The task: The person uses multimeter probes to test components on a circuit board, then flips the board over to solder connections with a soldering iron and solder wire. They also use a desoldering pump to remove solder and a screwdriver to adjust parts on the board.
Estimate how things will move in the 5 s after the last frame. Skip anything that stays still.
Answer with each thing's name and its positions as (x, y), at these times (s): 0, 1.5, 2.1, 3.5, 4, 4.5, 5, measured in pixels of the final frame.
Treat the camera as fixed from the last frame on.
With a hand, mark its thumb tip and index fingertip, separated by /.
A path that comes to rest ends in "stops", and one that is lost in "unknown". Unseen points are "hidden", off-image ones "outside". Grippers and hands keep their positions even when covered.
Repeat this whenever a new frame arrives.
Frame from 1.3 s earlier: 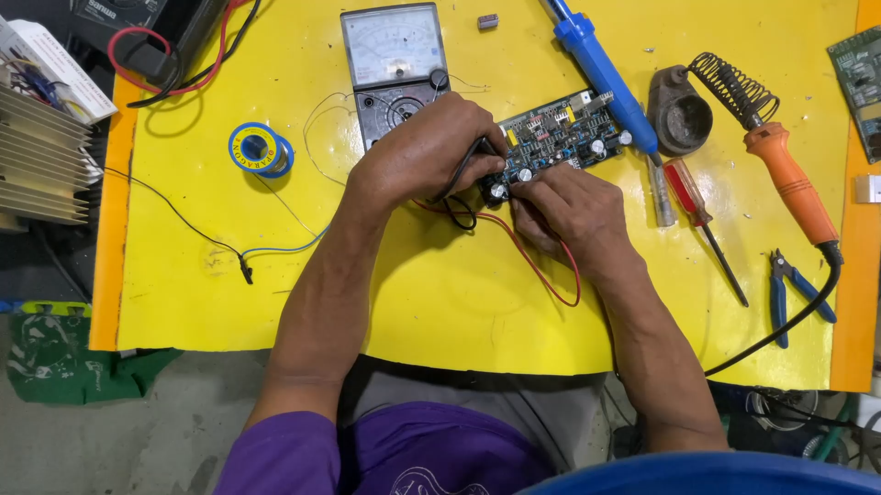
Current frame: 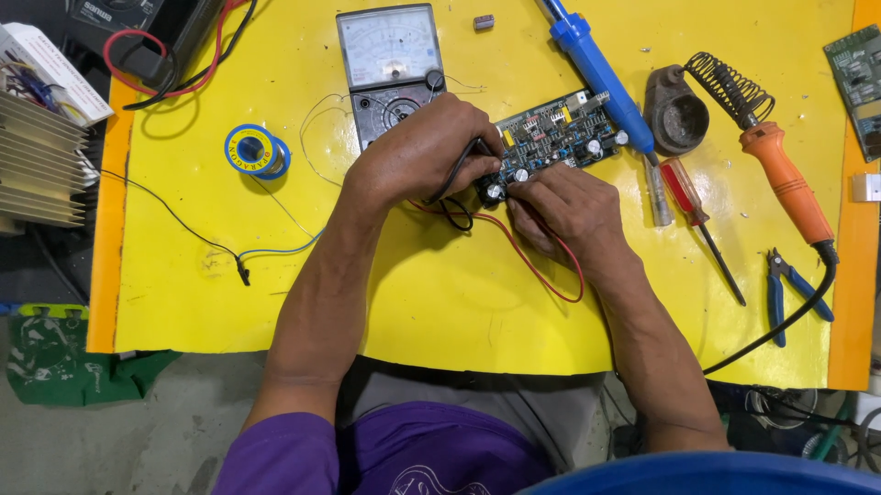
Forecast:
circuit board with capacitors: (546, 144) (546, 144) (546, 144) (546, 144) (546, 144) (546, 143) (534, 159)
red multimeter probe: (531, 213) (564, 156) (566, 157) (565, 152) (566, 151) (572, 154) (598, 152)
black multimeter probe: (472, 148) (482, 143) (484, 142) (477, 141) (478, 140) (473, 137) (502, 136)
left hand: (499, 166)/(509, 163) (502, 157)/(498, 163) (505, 154)/(510, 159) (503, 164)/(507, 164) (504, 164)/(507, 164) (503, 163)/(508, 161) (538, 145)/(535, 142)
right hand: (511, 199)/(511, 194) (535, 155)/(539, 162) (532, 154)/(536, 157) (538, 150)/(544, 160) (539, 150)/(544, 161) (558, 145)/(557, 154) (569, 147)/(570, 143)

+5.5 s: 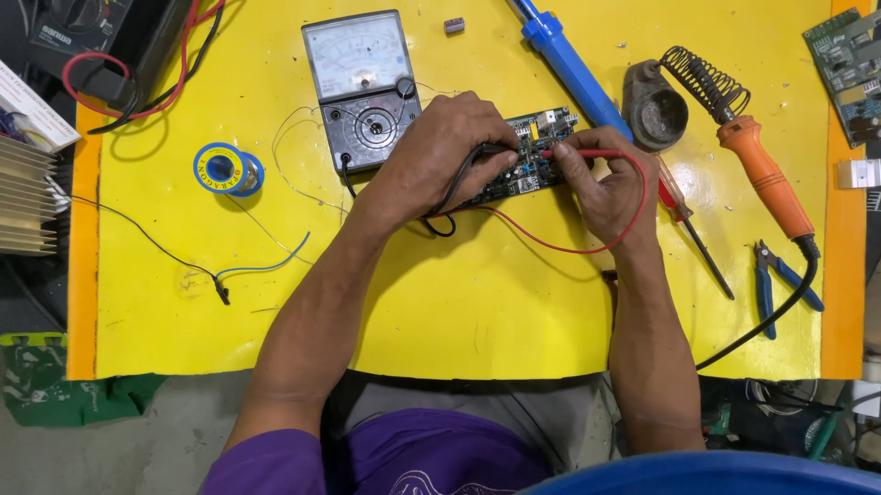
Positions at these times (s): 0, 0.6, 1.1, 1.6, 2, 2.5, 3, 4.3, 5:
red multimeter probe: (580, 153) (574, 180) (566, 181) (565, 178) (576, 178) (579, 190) (566, 201) (598, 166) (613, 147)
black multimeter probe: (489, 148) (495, 159) (493, 162) (494, 161) (491, 155) (506, 167) (506, 166) (508, 149) (515, 155)
left hand: (516, 157)/(517, 152) (517, 169)/(518, 170) (516, 167)/(514, 169) (517, 168)/(517, 168) (517, 166)/(522, 160) (526, 168)/(532, 164) (526, 166)/(525, 168) (530, 151)/(538, 143) (541, 156)/(545, 147)
right hand: (557, 144)/(562, 145) (543, 179)/(549, 170) (532, 184)/(536, 173) (532, 182)/(537, 171) (547, 176)/(550, 167) (550, 186)/(548, 177) (541, 189)/(538, 179) (577, 163)/(574, 141) (592, 141)/(590, 129)

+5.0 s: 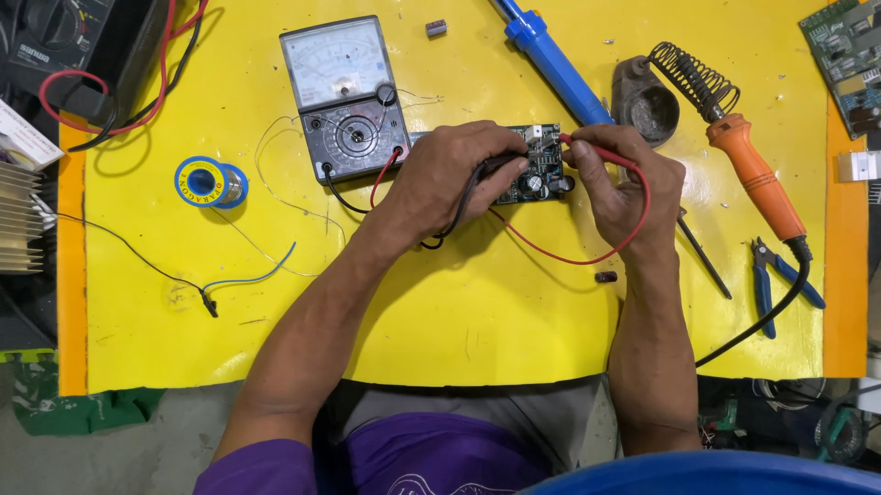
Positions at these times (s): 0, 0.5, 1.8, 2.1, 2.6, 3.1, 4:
black multimeter probe: (496, 161) (506, 146) (509, 171) (509, 170) (509, 169) (505, 165) (521, 231)
left hand: (522, 162)/(527, 152) (538, 153)/(552, 131) (526, 167)/(535, 156) (526, 167)/(535, 156) (526, 166)/(535, 153) (526, 169)/(534, 158) (536, 210)/(532, 209)
right hand: (575, 144)/(572, 132) (582, 145)/(577, 117) (572, 152)/(569, 140) (573, 154)/(570, 142) (571, 155)/(569, 143) (576, 154)/(580, 145) (563, 167)/(567, 156)

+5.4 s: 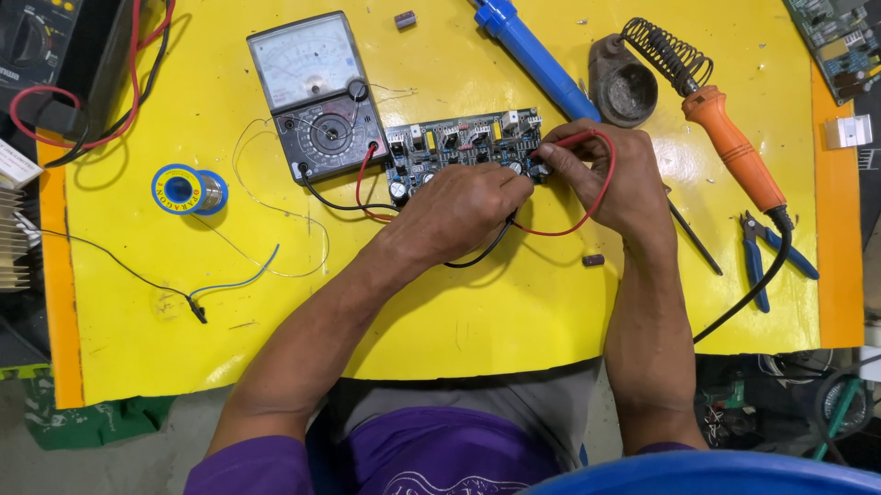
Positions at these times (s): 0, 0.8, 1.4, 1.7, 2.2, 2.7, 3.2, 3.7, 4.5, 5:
circuit board with capacitors: (465, 153) (465, 153) (465, 153) (465, 153) (465, 153) (488, 157) (490, 159) (493, 155) (497, 178) (480, 200)
red multimeter probe: (564, 143) (568, 139) (566, 140) (570, 139) (574, 136) (572, 133) (592, 143) (575, 153) (576, 125) (558, 130)
black multimeter probe: (511, 216) (504, 215) (502, 215) (501, 214) (492, 195) (466, 135) (478, 110) (502, 104) (461, 120) (449, 110)
left hand: (515, 205)/(515, 200) (513, 210)/(519, 197) (512, 211)/(521, 194) (514, 210)/(520, 198) (516, 194)/(525, 188) (506, 145)/(499, 136) (510, 117)/(509, 116) (545, 115)/(530, 109) (508, 121)/(486, 130) (488, 114)/(477, 118)
right hand: (540, 151)/(542, 142) (544, 148)/(547, 142) (545, 150)/(546, 141) (545, 148)/(546, 139) (546, 142)/(548, 138) (545, 137)/(545, 123) (564, 151)/(563, 134) (553, 161)/(545, 140) (557, 127)/(555, 110) (539, 140)/(541, 126)

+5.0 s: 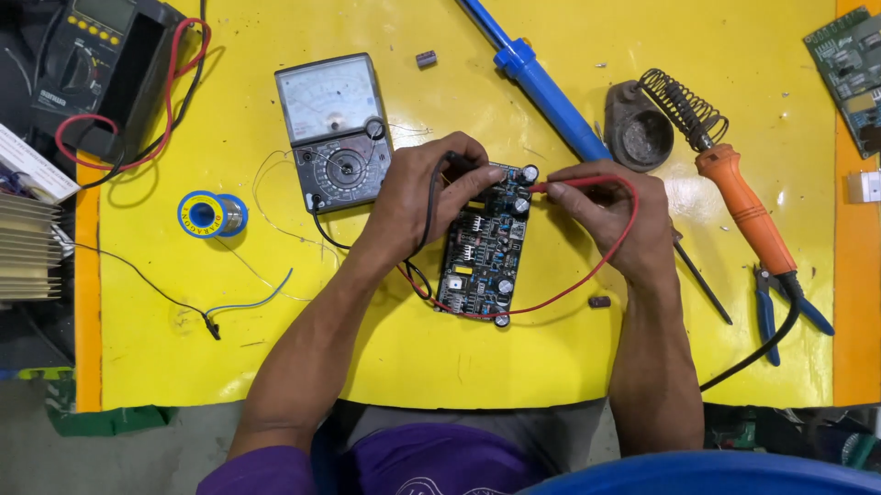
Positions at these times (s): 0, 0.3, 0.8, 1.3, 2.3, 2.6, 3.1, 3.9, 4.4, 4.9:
red multimeter probe: (567, 183) (560, 193) (560, 195) (556, 195) (559, 196) (558, 197) (557, 199) (533, 234) (533, 234) (546, 229)
right hand: (547, 191)/(550, 177) (533, 196)/(538, 179) (540, 198)/(543, 182) (537, 197)/(541, 183) (542, 202)/(542, 186) (541, 202)/(540, 187) (539, 203)/(540, 189) (514, 233)/(524, 229) (513, 231)/(525, 229) (520, 228)/(530, 221)

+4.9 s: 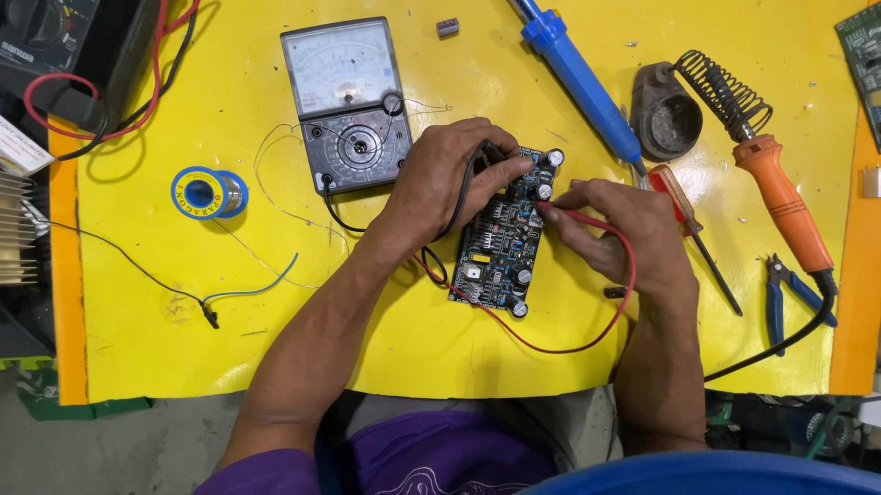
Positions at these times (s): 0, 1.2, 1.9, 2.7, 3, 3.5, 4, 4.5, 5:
circuit board with capacitors: (504, 228) (504, 228) (504, 228) (504, 228) (504, 228) (504, 228) (505, 231) (510, 201) (516, 190)
red multimeter probe: (575, 216) (601, 197) (598, 198) (580, 214) (578, 215) (578, 215) (618, 195) (576, 151) (599, 190)
black multimeter probe: (489, 148) (518, 241) (518, 250) (493, 190) (492, 191) (491, 192) (483, 171) (476, 155) (498, 185)
left hand: (530, 157)/(519, 154) (551, 223)/(547, 221) (550, 225)/(539, 223) (524, 196)/(527, 194) (522, 198)/(525, 195) (519, 197)/(523, 199) (518, 190)/(516, 181) (519, 169)/(512, 160) (531, 189)/(528, 181)
right hand: (548, 215)/(558, 207) (572, 198)/(573, 187) (570, 200)/(574, 189) (554, 221)/(550, 206) (550, 219)/(550, 210) (547, 220)/(552, 216) (576, 200)/(569, 187) (539, 159)/(555, 148) (571, 196)/(571, 166)

